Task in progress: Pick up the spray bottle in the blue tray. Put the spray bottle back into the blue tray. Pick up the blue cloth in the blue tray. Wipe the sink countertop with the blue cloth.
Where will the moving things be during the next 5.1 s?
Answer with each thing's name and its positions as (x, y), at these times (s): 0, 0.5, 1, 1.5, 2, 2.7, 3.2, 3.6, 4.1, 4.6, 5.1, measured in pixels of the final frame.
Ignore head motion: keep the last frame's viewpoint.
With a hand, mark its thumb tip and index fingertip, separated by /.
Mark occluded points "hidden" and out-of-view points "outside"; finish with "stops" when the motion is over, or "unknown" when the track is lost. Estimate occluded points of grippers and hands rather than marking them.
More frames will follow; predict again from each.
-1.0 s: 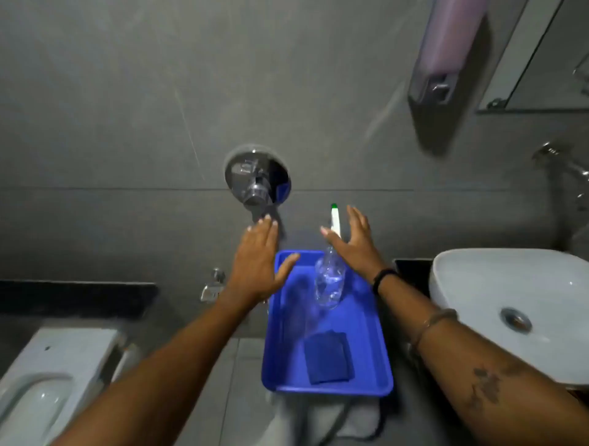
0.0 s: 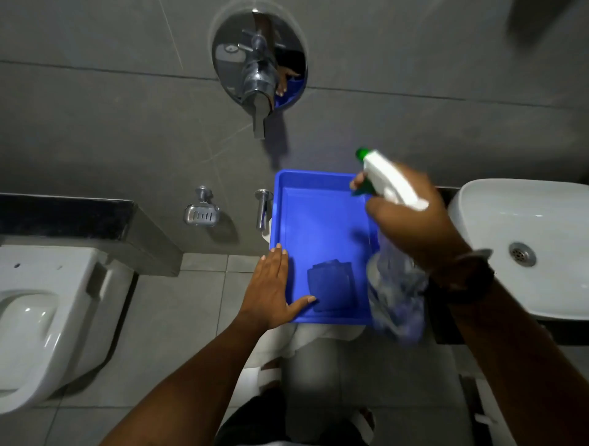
clear spray bottle with white and green trigger: (396, 257) (359, 306) (350, 297) (407, 298) (341, 179) (342, 192) stops
folded blue cloth: (331, 286) (331, 286) (331, 286) (331, 286) (331, 286) (331, 282) (329, 285) (340, 277) (399, 310) (425, 341) (428, 321)
left hand: (315, 295)/(285, 251) (318, 316)/(287, 261) (319, 319)/(286, 260) (320, 320)/(286, 260) (318, 320)/(286, 260) (321, 279)/(311, 269) (328, 283)/(313, 286) (342, 271)/(343, 272) (418, 313)/(423, 308) (451, 343)/(443, 333) (446, 321)/(439, 313)
right hand: (372, 200)/(357, 180) (343, 297)/(351, 306) (341, 286)/(351, 292) (374, 212)/(367, 204) (347, 144)/(348, 125) (336, 246)/(353, 240) (341, 287)/(348, 281) (355, 275)/(358, 269) (427, 315)/(419, 294) (452, 351)/(441, 333) (467, 324)/(473, 327)

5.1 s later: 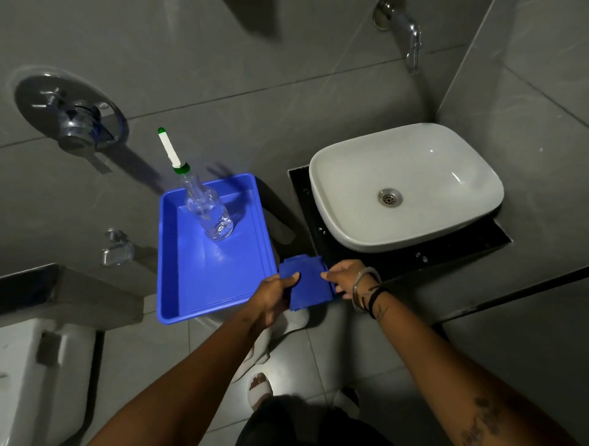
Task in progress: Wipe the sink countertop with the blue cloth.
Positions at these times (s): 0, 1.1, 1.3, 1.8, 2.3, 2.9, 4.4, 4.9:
folded blue cloth: (306, 281) (339, 273) (330, 257) (301, 198) (302, 195) (339, 265) (425, 259) (348, 276)
left hand: (300, 275)/(301, 271) (378, 315)/(350, 273) (370, 300)/(341, 254) (321, 235)/(313, 191) (324, 241)/(316, 192) (364, 294)/(339, 253) (365, 221)/(329, 190) (317, 258)/(300, 255)
right hand: (323, 272)/(328, 273) (375, 215)/(391, 207) (376, 215)/(391, 211) (376, 217)/(391, 209) (376, 217)/(391, 208) (387, 234)/(396, 224) (382, 280)/(411, 255) (346, 293)/(345, 276)

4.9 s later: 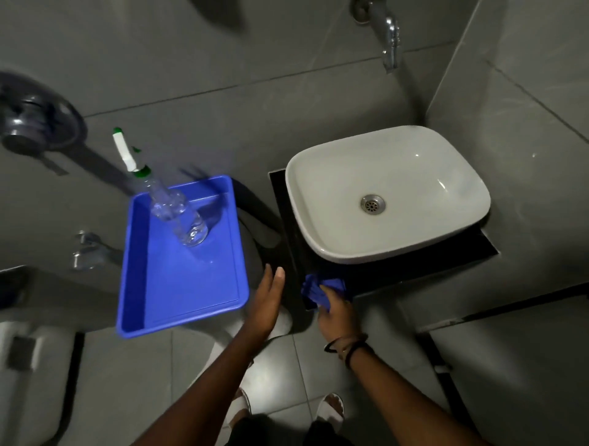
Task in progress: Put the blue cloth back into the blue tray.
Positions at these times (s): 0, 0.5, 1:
folded blue cloth: (322, 290) (210, 291) (182, 286)
left hand: (285, 273)/(271, 266) (188, 289)/(191, 289) (170, 285)/(159, 285)
right hand: (318, 308)/(319, 289) (204, 281)/(207, 271) (193, 278)/(203, 257)

